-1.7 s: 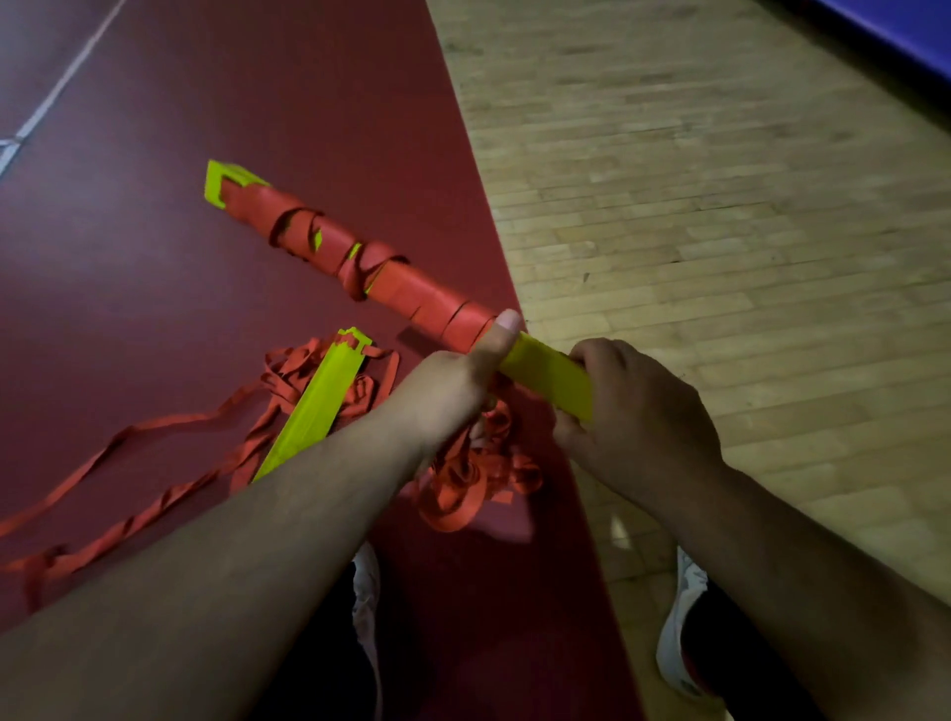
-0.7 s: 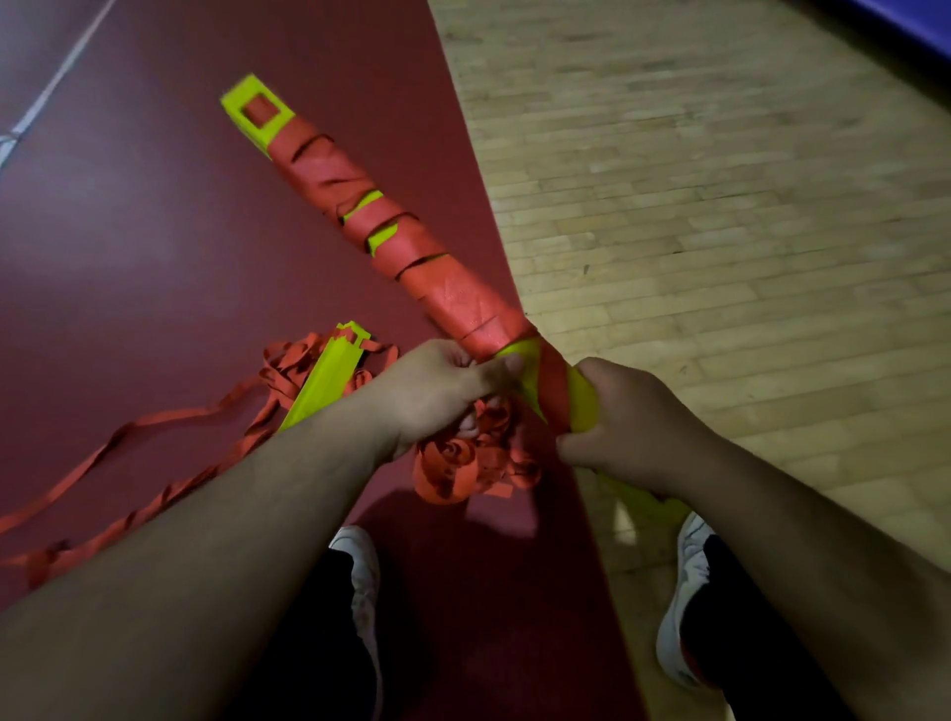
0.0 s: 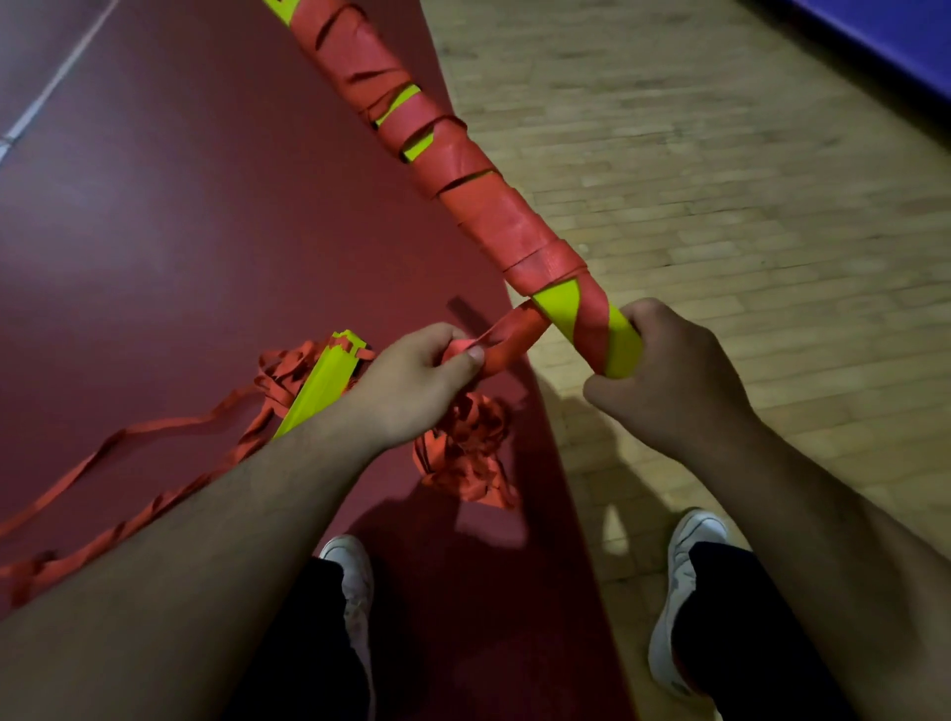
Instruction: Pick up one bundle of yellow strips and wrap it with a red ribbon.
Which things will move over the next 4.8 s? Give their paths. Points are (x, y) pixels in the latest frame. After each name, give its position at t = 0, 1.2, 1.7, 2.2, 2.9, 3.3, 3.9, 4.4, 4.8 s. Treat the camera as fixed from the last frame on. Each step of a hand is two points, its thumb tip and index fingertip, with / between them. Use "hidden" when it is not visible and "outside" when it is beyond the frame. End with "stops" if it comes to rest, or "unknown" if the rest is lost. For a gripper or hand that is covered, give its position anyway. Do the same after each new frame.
bundle of yellow strips: (498, 226) (499, 219) (483, 211) (544, 226) (452, 325) (445, 332) (458, 309) (469, 297) (436, 333)
red ribbon: (490, 352) (502, 403) (551, 384) (537, 334) (472, 416) (465, 417) (474, 413) (466, 412) (463, 430)
left hand: (479, 360)/(477, 367) (481, 484)/(493, 411) (571, 396)/(533, 298) (554, 338)/(550, 358) (490, 302)/(503, 370) (489, 323)/(475, 375) (518, 361)/(495, 408) (501, 337)/(485, 360) (505, 322)/(499, 388)
right hand: (583, 377)/(604, 329) (586, 383)/(612, 332) (612, 411)/(622, 373) (638, 386)/(660, 346) (532, 410)/(552, 359) (544, 456)/(550, 414) (551, 442)/(567, 402) (531, 454)/(522, 410) (507, 450)/(524, 386)

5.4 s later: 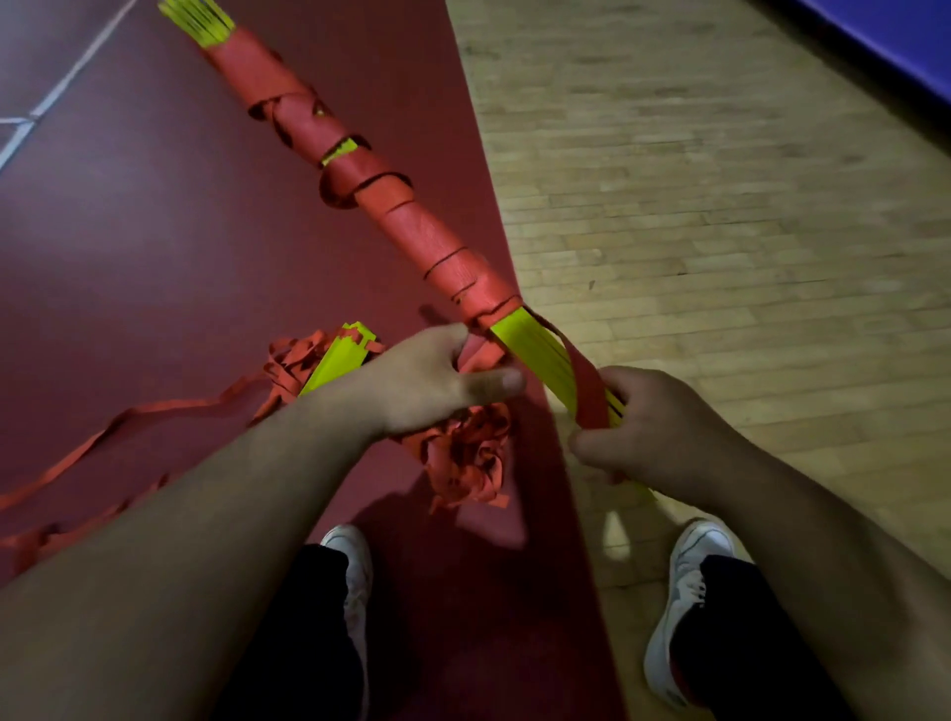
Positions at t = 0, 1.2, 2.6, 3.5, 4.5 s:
bundle of yellow strips: (450, 268) (469, 274) (559, 244) (575, 239) (578, 245)
red ribbon: (480, 357) (487, 368) (500, 380) (492, 340) (475, 364)
left hand: (529, 368)/(507, 387) (474, 406)/(502, 385) (504, 396)/(506, 378) (458, 306)/(475, 311) (449, 345)/(449, 351)
right hand: (561, 442)/(573, 424) (545, 416)/(568, 415) (572, 332)/(569, 330) (592, 322)/(581, 331) (599, 333)/(593, 330)

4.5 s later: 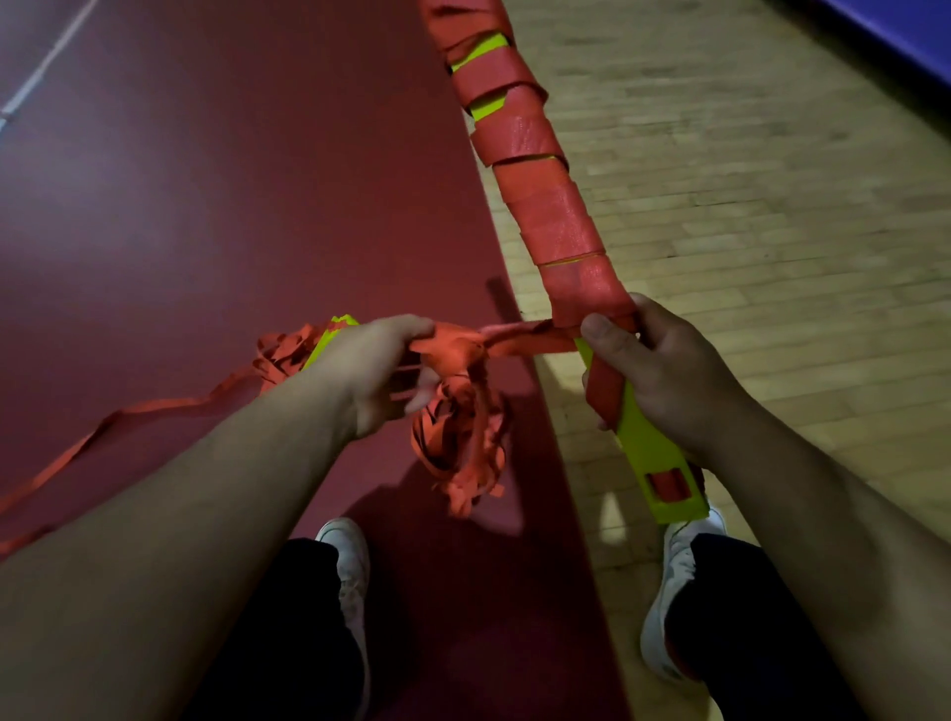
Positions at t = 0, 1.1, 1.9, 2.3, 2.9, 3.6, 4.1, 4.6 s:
bundle of yellow strips: (557, 223) (507, 247) (584, 205) (585, 211) (541, 240) (579, 192) outside hidden
red ribbon: (461, 349) (452, 332) (521, 373) (534, 368) (492, 388) (474, 347) (467, 153) hidden
left hand: (433, 332)/(434, 337) (408, 292)/(423, 303) (507, 410)/(522, 354) (529, 368)/(525, 396) (493, 392)/(491, 402) (466, 339)/(463, 350) (459, 201)/(509, 159) unknown
right hand: (581, 312)/(575, 309) (559, 344)/(546, 334) (618, 297)/(583, 316) (622, 300)/(599, 316) (583, 330)/(564, 334) (616, 298)/(599, 301) outside/(708, 74) unknown

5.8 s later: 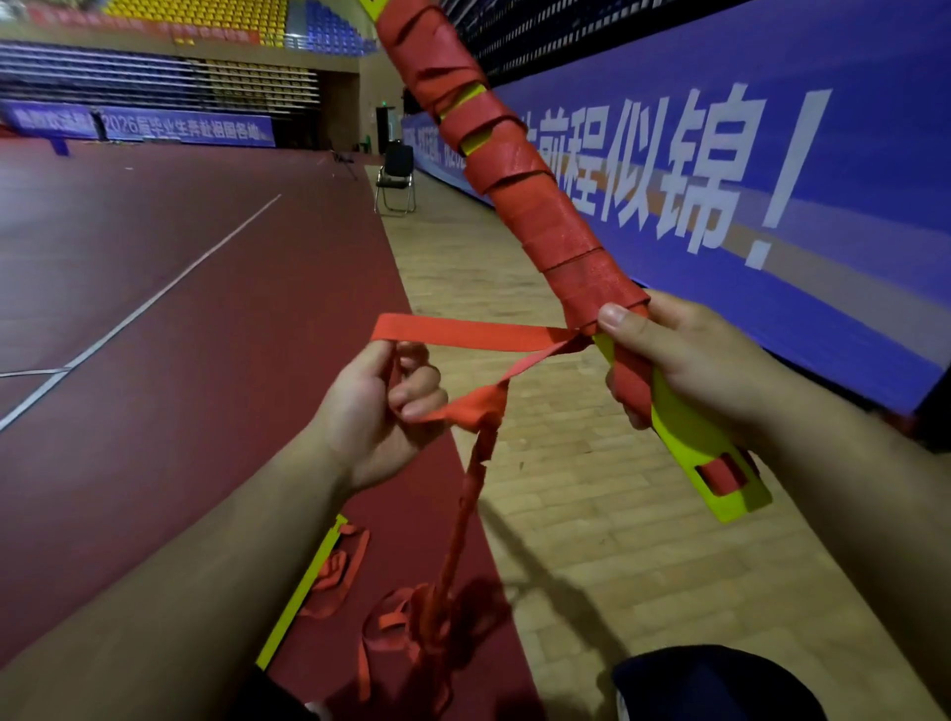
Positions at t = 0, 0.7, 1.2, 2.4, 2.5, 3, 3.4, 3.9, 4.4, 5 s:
bundle of yellow strips: (562, 245) (562, 255) (545, 231) (571, 260) (562, 281) (597, 267) (536, 282) (577, 254) (528, 272) (511, 254)
red ribbon: (478, 401) (487, 420) (515, 448) (484, 431) (473, 420) (476, 460) (470, 476) (468, 499) (461, 481) (494, 501)
left hand: (420, 333)/(414, 359) (417, 400)/(424, 397) (507, 501)/(507, 487) (417, 477)/(425, 469) (394, 454)/(405, 445) (404, 502)/(398, 472) (392, 446)/(395, 463) (441, 532)/(415, 533) (358, 458)/(408, 470) (522, 519)/(514, 509)
right hand: (598, 309)/(589, 321) (591, 309)/(592, 317) (560, 277)/(556, 294) (582, 293)/(582, 310) (583, 316)/(583, 332) (612, 306)/(614, 322) (562, 326)/(563, 336) (590, 288)/(598, 297) (548, 318)/(553, 325) (518, 282)/(519, 298)

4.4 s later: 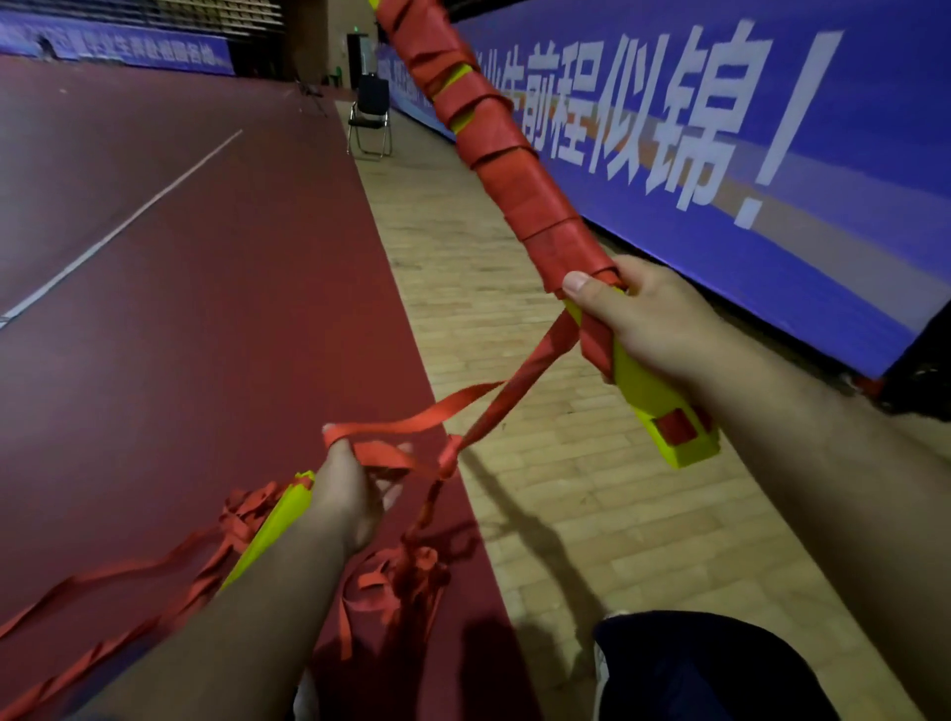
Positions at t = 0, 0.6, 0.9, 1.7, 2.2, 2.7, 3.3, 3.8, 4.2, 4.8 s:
bundle of yellow strips: (538, 213) (525, 184) (559, 159) (553, 198) (548, 219) (578, 183) (573, 167) (536, 190) (517, 237) (515, 360)
red ribbon: (449, 450) (484, 472) (438, 284) (429, 410) (439, 437) (421, 465) (432, 489) (469, 458) (515, 389) (478, 447)
left hand: (333, 426)/(390, 438) (515, 491)/(506, 480) (463, 307)/(471, 318) (405, 401)/(413, 386) (409, 351)/(456, 422) (421, 482)/(423, 491) (393, 512)/(409, 531) (463, 461)/(467, 403) (514, 391)/(525, 412) (470, 431)/(454, 461)
right hand: (561, 270)/(563, 278) (532, 221)/(531, 242) (570, 198)/(572, 218) (578, 254)/(574, 268) (570, 268)/(571, 282) (589, 229)/(588, 246) (584, 216)/(583, 229) (577, 236)/(578, 265) (559, 329)/(563, 292) (548, 422)/(537, 389)

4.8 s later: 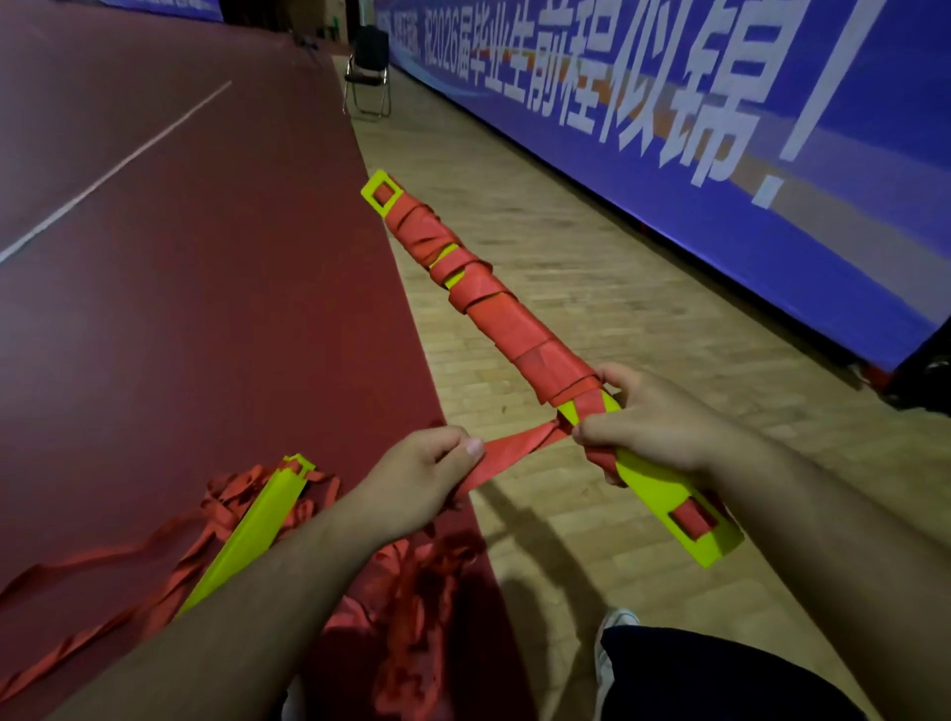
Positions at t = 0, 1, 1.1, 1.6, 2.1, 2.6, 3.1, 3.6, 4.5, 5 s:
bundle of yellow strips: (538, 357) (529, 374) (530, 372) (469, 411) (405, 425) (425, 407) (458, 385) (387, 415) (426, 399) (356, 386)
red ribbon: (490, 458) (481, 451) (485, 452) (480, 454) (445, 474) (443, 455) (455, 445) (428, 504) (432, 498) (414, 504)
left hand: (482, 439)/(462, 473) (466, 452)/(460, 474) (481, 460)/(470, 473) (471, 443)/(463, 473) (458, 431)/(432, 477) (449, 427)/(430, 455) (452, 442)/(442, 473) (453, 432)/(442, 474) (460, 441)/(440, 471) (436, 425)/(436, 450)
right hand: (576, 433)/(564, 392) (534, 443)/(527, 421) (532, 446)/(529, 420) (502, 495)/(502, 434) (476, 502)/(465, 437) (490, 536)/(477, 512) (477, 495)/(484, 490) (451, 512)/(462, 461) (462, 509)/(481, 507) (450, 498)/(468, 469)

